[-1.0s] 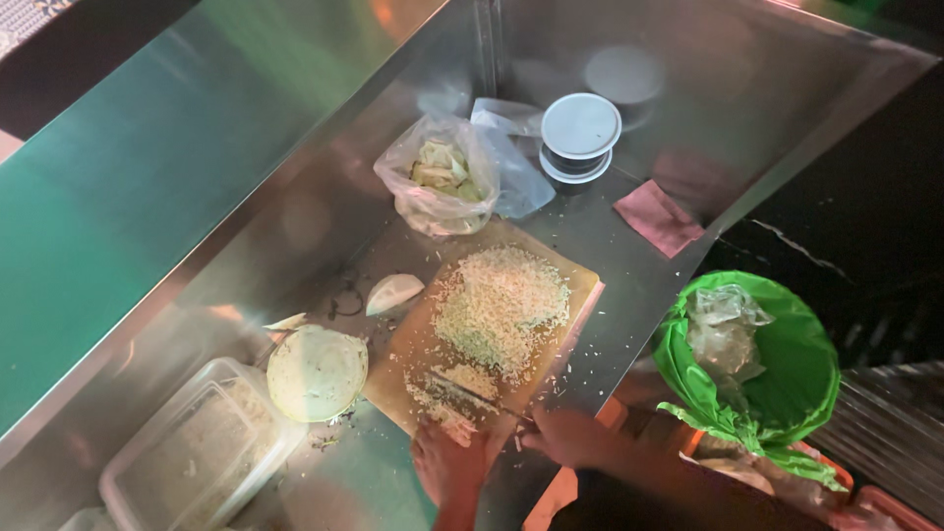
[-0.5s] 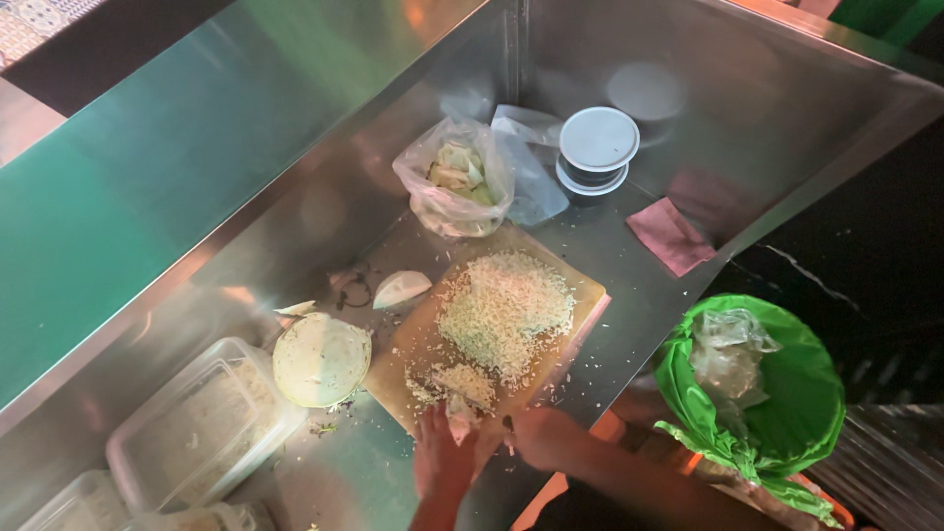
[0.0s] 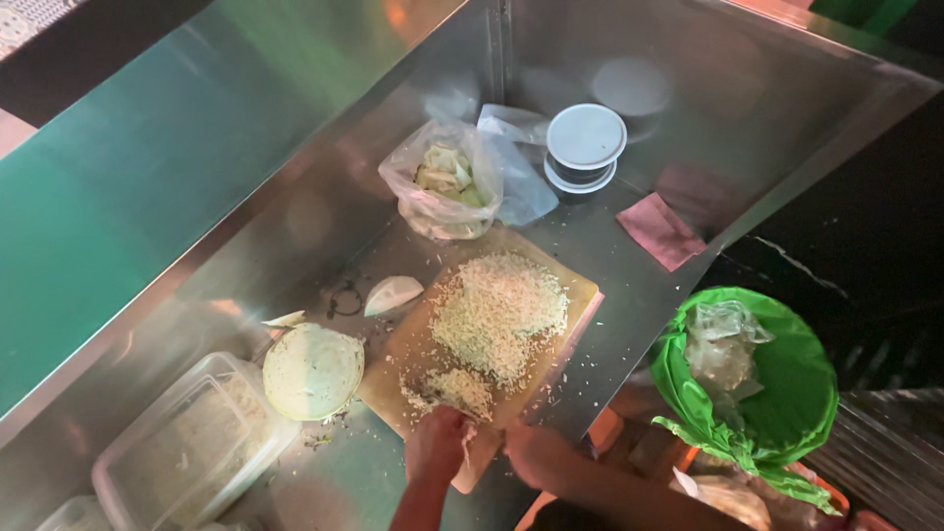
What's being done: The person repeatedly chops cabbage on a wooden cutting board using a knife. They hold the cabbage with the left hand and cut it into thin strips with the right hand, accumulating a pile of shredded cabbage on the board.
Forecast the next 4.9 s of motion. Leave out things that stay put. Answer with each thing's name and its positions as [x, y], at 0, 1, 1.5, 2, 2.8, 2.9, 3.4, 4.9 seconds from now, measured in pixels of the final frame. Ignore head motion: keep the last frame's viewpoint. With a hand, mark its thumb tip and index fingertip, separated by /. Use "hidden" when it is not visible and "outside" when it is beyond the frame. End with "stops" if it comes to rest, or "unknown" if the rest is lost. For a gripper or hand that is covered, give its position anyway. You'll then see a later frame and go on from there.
kitchen knife: [472, 419] [472, 432] [465, 429] [472, 438] [470, 446] [462, 439] [471, 430] [460, 440]
left hand: [463, 422]/[462, 422] [461, 429]/[461, 429] [460, 433]/[461, 427] [460, 438]/[459, 436] [460, 440]/[455, 437] [462, 438]/[456, 437] [465, 440]/[464, 432] [451, 446]/[461, 437]
right hand: [497, 449]/[505, 445] [483, 463]/[497, 451] [486, 470]/[490, 459] [492, 468]/[503, 461] [484, 479]/[498, 461] [487, 471]/[495, 453] [507, 457]/[518, 443] [484, 472]/[491, 460]

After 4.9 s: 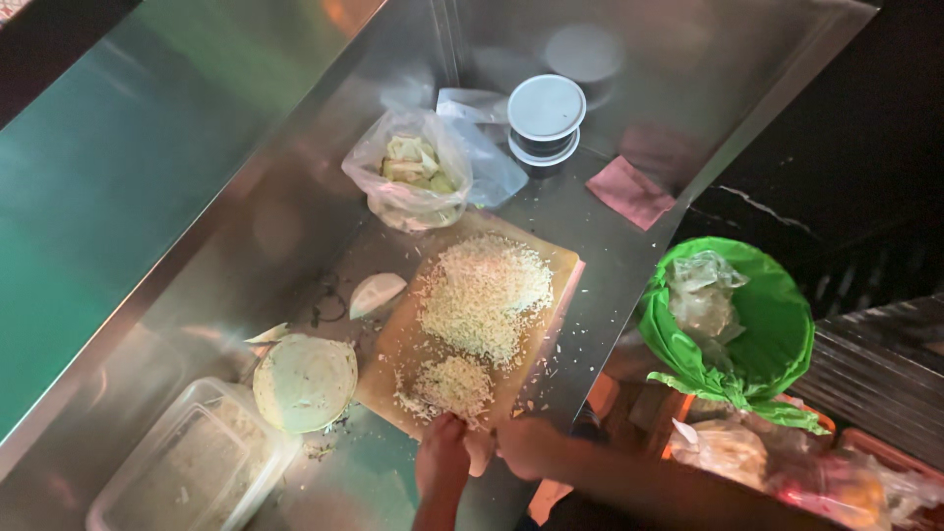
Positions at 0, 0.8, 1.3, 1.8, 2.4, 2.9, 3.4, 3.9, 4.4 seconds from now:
kitchen knife: [466, 425] [474, 424] [474, 427] [478, 432] [461, 414] [482, 410] [477, 418] [494, 368] [476, 390]
small bunch of sliced cabbage: [448, 412] [449, 412] [451, 409] [449, 410] [441, 404] [461, 404] [453, 402] [462, 389] [462, 403]
left hand: [458, 431]/[466, 421] [461, 423]/[461, 421] [459, 424]/[460, 423] [459, 425]/[459, 420] [422, 413]/[403, 385] [483, 414]/[446, 397] [467, 416]/[463, 408] [445, 376]/[443, 347] [464, 417]/[445, 392]
right hand: [494, 452]/[500, 439] [501, 452]/[507, 434] [505, 460]/[515, 439] [503, 453]/[515, 437] [505, 446]/[520, 436] [514, 439]/[530, 421] [511, 449]/[524, 431] [525, 407]/[535, 390] [506, 424]/[513, 411]

